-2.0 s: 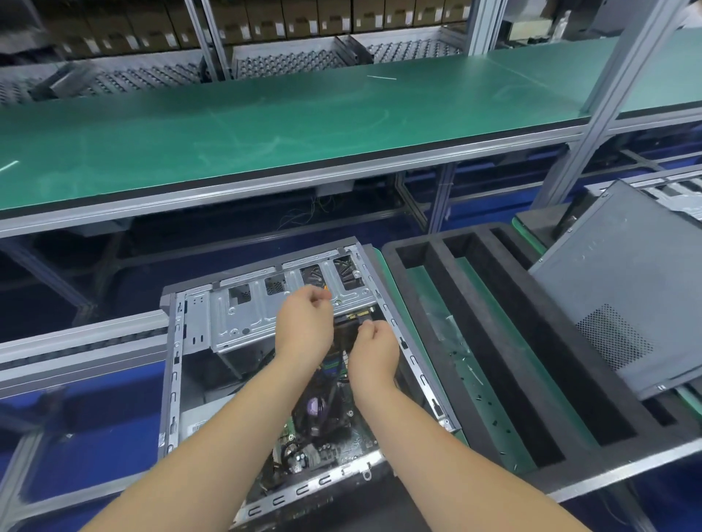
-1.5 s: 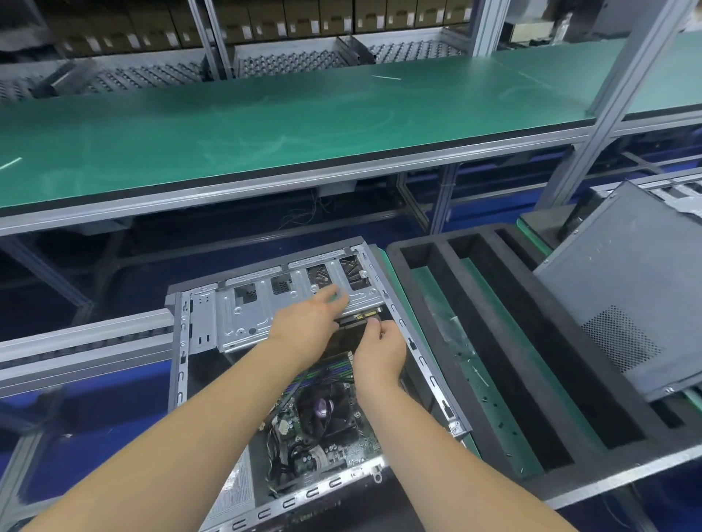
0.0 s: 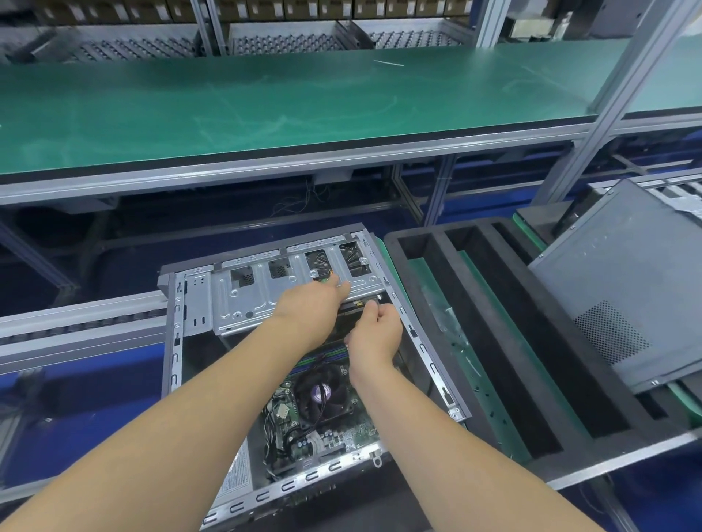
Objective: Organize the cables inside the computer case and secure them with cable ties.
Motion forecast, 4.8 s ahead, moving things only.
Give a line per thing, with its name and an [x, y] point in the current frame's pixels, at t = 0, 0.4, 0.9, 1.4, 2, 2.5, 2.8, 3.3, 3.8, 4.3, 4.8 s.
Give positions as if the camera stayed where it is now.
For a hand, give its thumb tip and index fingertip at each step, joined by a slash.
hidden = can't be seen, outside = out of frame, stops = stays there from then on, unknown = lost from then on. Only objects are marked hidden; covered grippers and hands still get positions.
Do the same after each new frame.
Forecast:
black power cable bundle with white label: [344, 325] [343, 326] [316, 332] [312, 332] [313, 319] [307, 314] [311, 312] [318, 322] [309, 323] [316, 334] [306, 328]
left hand: [316, 305]/[342, 279] [316, 301]/[346, 283] [290, 321]/[297, 336] [313, 319]/[316, 333] [303, 275]/[309, 286] [269, 277]/[280, 287] [279, 277]/[279, 305] [311, 337]/[311, 340] [302, 337]/[299, 345] [316, 355]/[314, 362] [262, 337]/[275, 348]
right hand: [375, 304]/[367, 321] [372, 304]/[362, 318] [361, 317]/[361, 321] [370, 292]/[357, 314] [335, 369]/[326, 355] [346, 364]/[314, 335] [339, 328]/[337, 315] [341, 291]/[349, 282] [320, 319]/[329, 334] [318, 356]/[308, 353] [348, 346]/[351, 352]

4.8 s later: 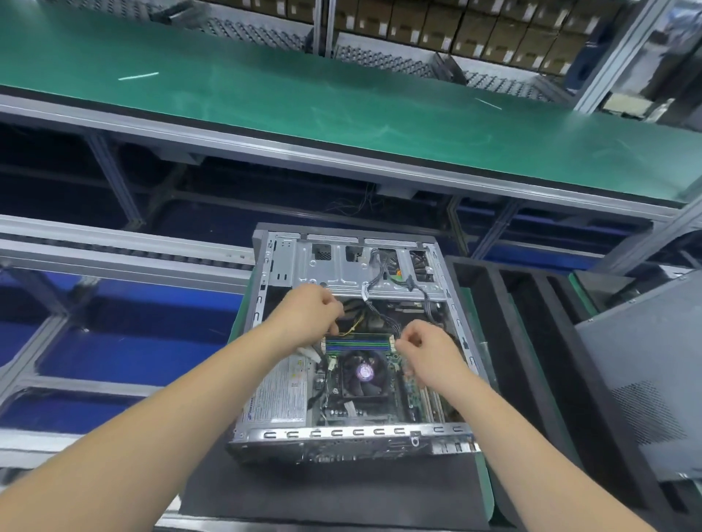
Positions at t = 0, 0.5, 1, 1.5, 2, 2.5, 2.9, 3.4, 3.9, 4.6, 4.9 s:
left hand: [335, 305]/[343, 318] [340, 330]/[361, 334] [324, 331]/[336, 324] [348, 331]/[342, 332] [337, 335]/[337, 338] [327, 323]/[326, 338] [332, 321]/[329, 335] [335, 324]/[327, 331] [331, 321]/[330, 325] [328, 318]/[348, 315] [326, 319]/[347, 316]
right hand: [401, 339]/[402, 345] [384, 339]/[386, 342] [380, 326]/[381, 329] [376, 325]/[374, 333] [370, 326]/[370, 332] [366, 323]/[365, 310] [373, 320]/[368, 309] [374, 319]/[372, 313] [373, 319]/[377, 322] stops

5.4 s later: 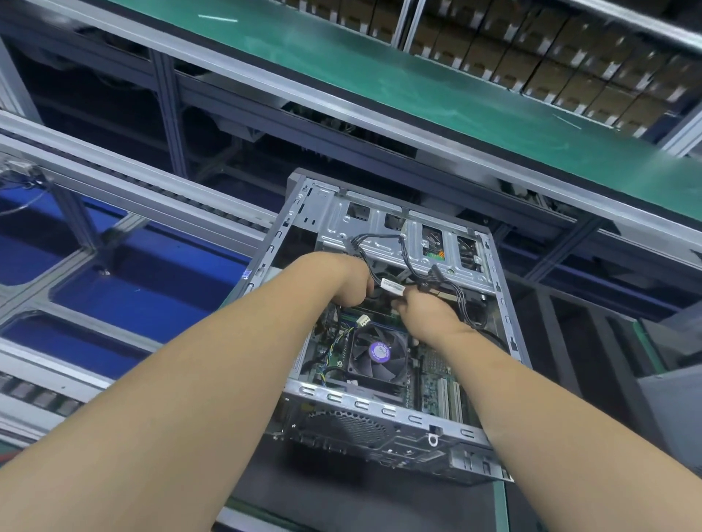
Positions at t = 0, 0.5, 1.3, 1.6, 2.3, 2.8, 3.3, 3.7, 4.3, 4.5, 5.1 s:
black power cable bundle with white label: [392, 285] [388, 286] [383, 291] [420, 260] [478, 283] [479, 273] [479, 288] [465, 301] [429, 314] stops
left hand: [349, 283]/[372, 292] [350, 286]/[371, 297] [403, 208]/[420, 229] [363, 128]/[399, 131] [487, 195]/[480, 241] [475, 231]/[506, 240] [485, 212]/[511, 247] [483, 205]/[473, 225] [453, 285]/[443, 292] [449, 290]/[441, 300] [440, 245]/[442, 265]
right hand: [399, 297]/[401, 294] [398, 299]/[400, 303] [420, 319]/[388, 310] [468, 265]/[429, 282] [574, 253]/[549, 250] [528, 238]/[504, 246] [510, 256]/[492, 250] [517, 282]/[504, 268] [451, 306]/[439, 306] [448, 312]/[436, 317] [458, 310]/[446, 311]

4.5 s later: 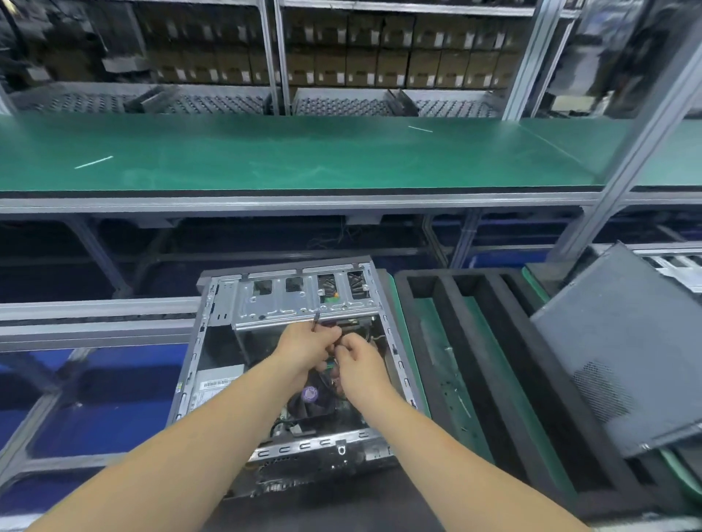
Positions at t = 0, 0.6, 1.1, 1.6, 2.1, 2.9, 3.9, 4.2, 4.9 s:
black power cable bundle with white label: [330, 353] [331, 353] [331, 351] [329, 347] [328, 346] [327, 347] [306, 347] stops
left hand: [338, 330]/[335, 340] [324, 297]/[332, 310] [322, 315]/[331, 299] [325, 313]/[335, 297] [326, 320]/[336, 297] [330, 304]/[335, 300] [371, 378]/[375, 374] [368, 372]/[366, 367] [361, 361]/[370, 352]
right hand: [342, 348]/[332, 356] [355, 339]/[345, 344] [357, 345]/[346, 341] [353, 342]/[348, 336] [356, 338]/[349, 336] [355, 339]/[347, 343] [400, 326]/[397, 338] stops

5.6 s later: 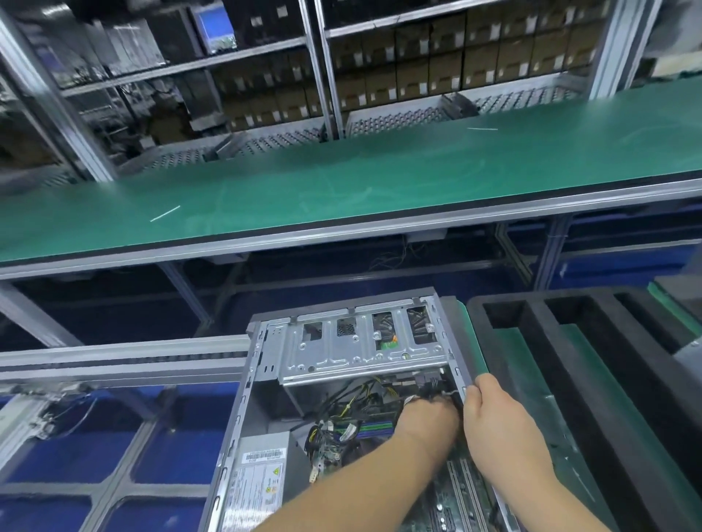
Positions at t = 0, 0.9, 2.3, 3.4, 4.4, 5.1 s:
left hand: [434, 424]/[438, 405] [428, 422]/[436, 405] [406, 424]/[422, 409] [420, 419]/[428, 390] [417, 417]/[423, 393] [417, 415]/[426, 395]

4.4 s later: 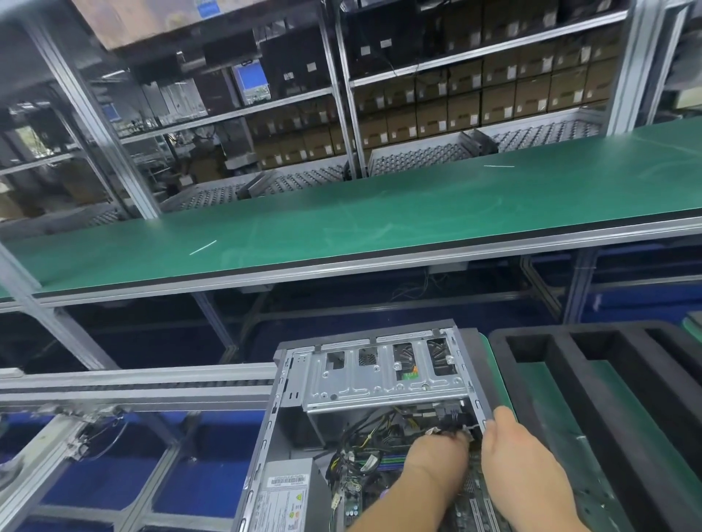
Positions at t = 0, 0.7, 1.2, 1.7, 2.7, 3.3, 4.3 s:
left hand: [440, 454]/[446, 430] [440, 452]/[449, 431] [459, 477]/[458, 455] outside unknown
right hand: [492, 417]/[494, 434] [497, 434]/[499, 429] [502, 442]/[500, 431] [350, 529]/[342, 509] outside outside outside

